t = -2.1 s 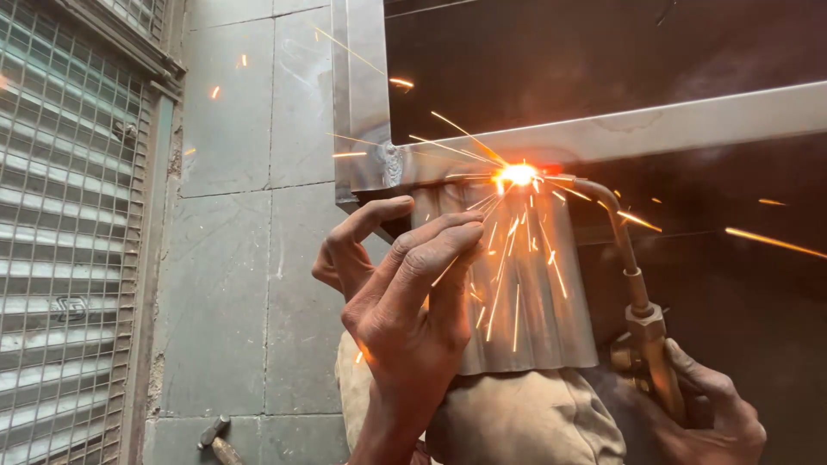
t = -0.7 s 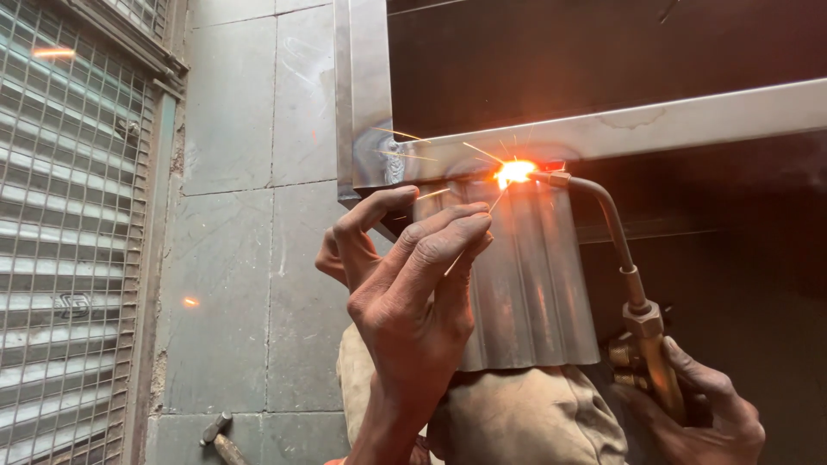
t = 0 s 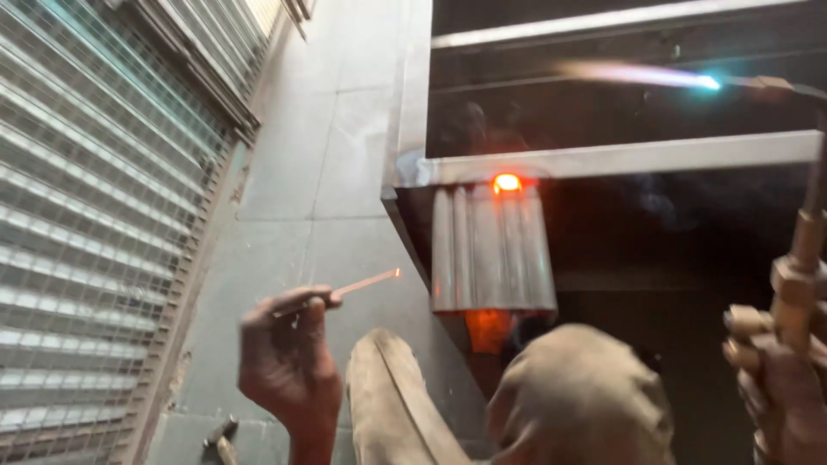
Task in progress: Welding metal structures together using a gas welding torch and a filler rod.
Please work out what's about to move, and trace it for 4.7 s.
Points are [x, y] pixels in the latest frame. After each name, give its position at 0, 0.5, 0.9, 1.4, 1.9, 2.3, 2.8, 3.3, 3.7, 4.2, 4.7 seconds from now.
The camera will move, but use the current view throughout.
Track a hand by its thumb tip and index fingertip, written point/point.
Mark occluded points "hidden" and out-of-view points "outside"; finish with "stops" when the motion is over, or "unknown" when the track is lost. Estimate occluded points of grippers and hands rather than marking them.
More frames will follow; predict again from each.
brass gas welding torch: [797, 275] [630, 305] [640, 323] [648, 330] [639, 328] [644, 331] [652, 337] [651, 339] [652, 341] [651, 342] [672, 342]
short filler rod: [362, 284] [428, 260] [435, 258] [445, 253] [447, 252] [444, 251] [461, 267] [452, 270] [456, 273] stops
left hand: [317, 301]/[313, 289] [400, 285]/[394, 284] [412, 290]/[396, 282] [424, 279]/[411, 273] [425, 279]/[412, 273] [423, 278]/[411, 273] [450, 310]/[444, 308] [436, 318]/[432, 319] [442, 319]/[438, 321] [446, 316]/[439, 320] [444, 313]/[439, 314]
right hand: [755, 322]/[781, 278] [656, 384]/[670, 343] [650, 402]/[661, 354] [653, 403]/[678, 360] [649, 404]/[667, 362] [658, 409]/[674, 363] [657, 414]/[679, 369] [659, 416]/[682, 370] [657, 416]/[677, 372] [658, 415]/[682, 370] [672, 418]/[688, 370]

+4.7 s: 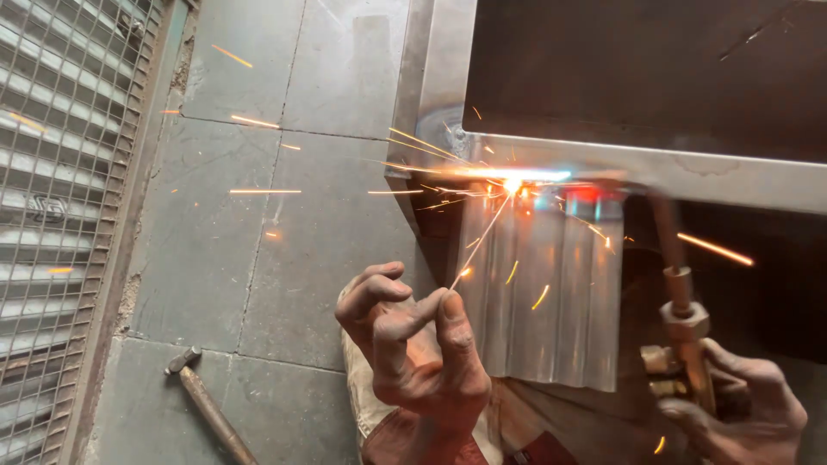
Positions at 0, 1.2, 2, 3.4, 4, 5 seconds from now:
brass gas welding torch: [684, 319] [689, 319] [689, 313] [694, 316] [687, 311] [680, 282]
short filler rod: [481, 242] [494, 233] [494, 219] [484, 219] [484, 217] [479, 228]
left hand: [451, 299]/[445, 300] [461, 252]/[445, 243] [470, 241]/[452, 239] [466, 233]/[449, 233] [459, 242]/[447, 229] [453, 250]/[444, 236]
right hand: [667, 397]/[698, 352] [678, 396]/[711, 345] [680, 396]/[711, 342] [680, 392]/[720, 347] [687, 398]/[723, 356] [721, 303]/[683, 299]

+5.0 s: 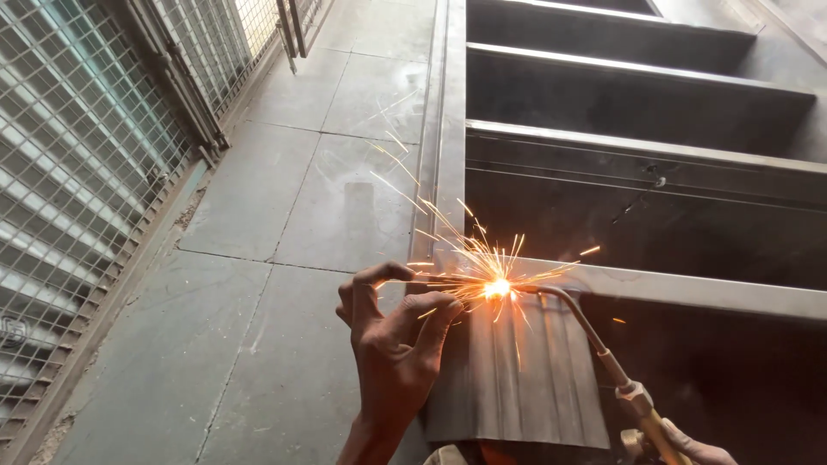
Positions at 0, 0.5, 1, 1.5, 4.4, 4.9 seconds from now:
left hand: [456, 312]/[451, 300] [454, 308]/[446, 300] [455, 307]/[449, 299] [455, 307]/[450, 294] outside outside

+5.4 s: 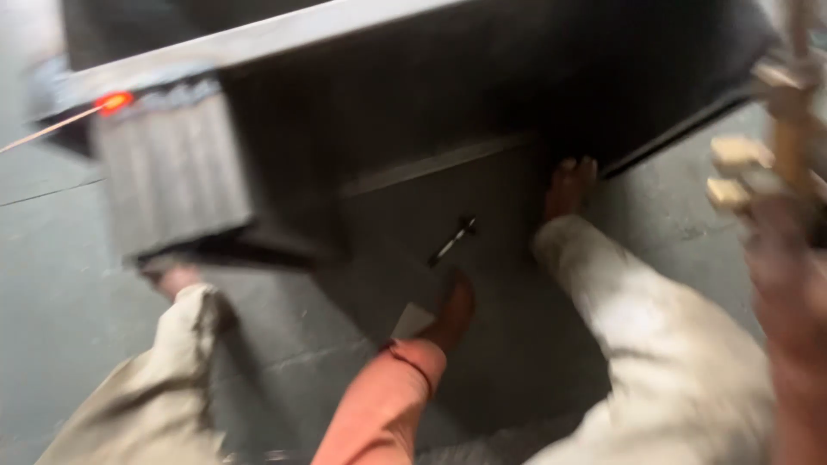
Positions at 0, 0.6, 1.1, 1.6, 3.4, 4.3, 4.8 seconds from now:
long copper-coloured filler rod: hidden [455, 273] [124, 260] outside [10, 177] outside outside
left hand: [468, 327]/[469, 314] [519, 299]/[522, 289] [122, 268]/[147, 258] outside [45, 158]/[44, 160] [62, 154]/[63, 161] [64, 153]/[62, 158]

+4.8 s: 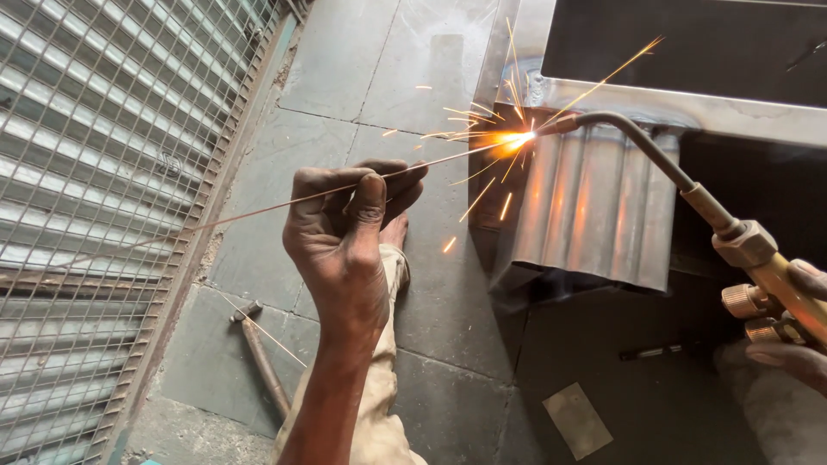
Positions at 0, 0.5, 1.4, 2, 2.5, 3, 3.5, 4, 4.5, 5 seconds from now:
brass gas welding torch: [744, 243] [756, 239] [757, 221] [764, 220] [792, 212] [779, 213] stops
long copper-coloured filler rod: [287, 204] [286, 206] [282, 214] [287, 218] [291, 219] [298, 215] [301, 215] [302, 215] stops
left hand: [380, 176]/[370, 177] [382, 176]/[371, 180] [412, 180]/[411, 175] [422, 181]/[419, 175] [420, 179]/[417, 173] [423, 178]/[417, 173] [427, 178]/[421, 172] [427, 178]/[423, 170] [431, 177]/[424, 168] [435, 179]/[430, 169]
right hand: [745, 343]/[742, 313] [754, 343]/[751, 307] [779, 291]/[756, 283] [798, 276]/[764, 298] [799, 285]/[792, 274] [821, 255]/[777, 276] outside/[788, 283] [824, 251]/[780, 246] outside/[789, 242] [826, 251]/[792, 249]

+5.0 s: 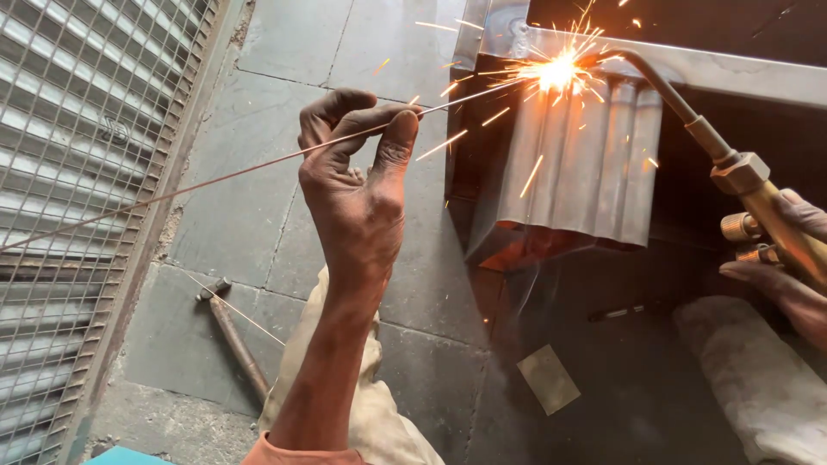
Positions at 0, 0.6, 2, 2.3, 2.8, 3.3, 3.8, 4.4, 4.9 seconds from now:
brass gas welding torch: [739, 173] [744, 172] outside [823, 77] [731, 152] [728, 162] [716, 160] [708, 162] [706, 164]
long copper-coloured filler rod: [278, 160] [277, 159] [252, 156] [256, 163] [309, 127] [305, 113] [307, 103] stops
left hand: [420, 119]/[414, 109] [420, 118]/[414, 108] [336, 101]/[344, 96] [342, 103]/[352, 101] [416, 80]/[417, 75] [412, 76]/[414, 74] [414, 70]/[415, 68] [416, 66]/[415, 70] [421, 71]/[420, 67]
right hand: [779, 210]/[748, 209] [769, 229]/[745, 210] outside outside/[814, 127] [731, 210]/[738, 178] [729, 224]/[731, 199] [723, 226]/[729, 198] [713, 224]/[717, 199] [717, 225]/[718, 197]

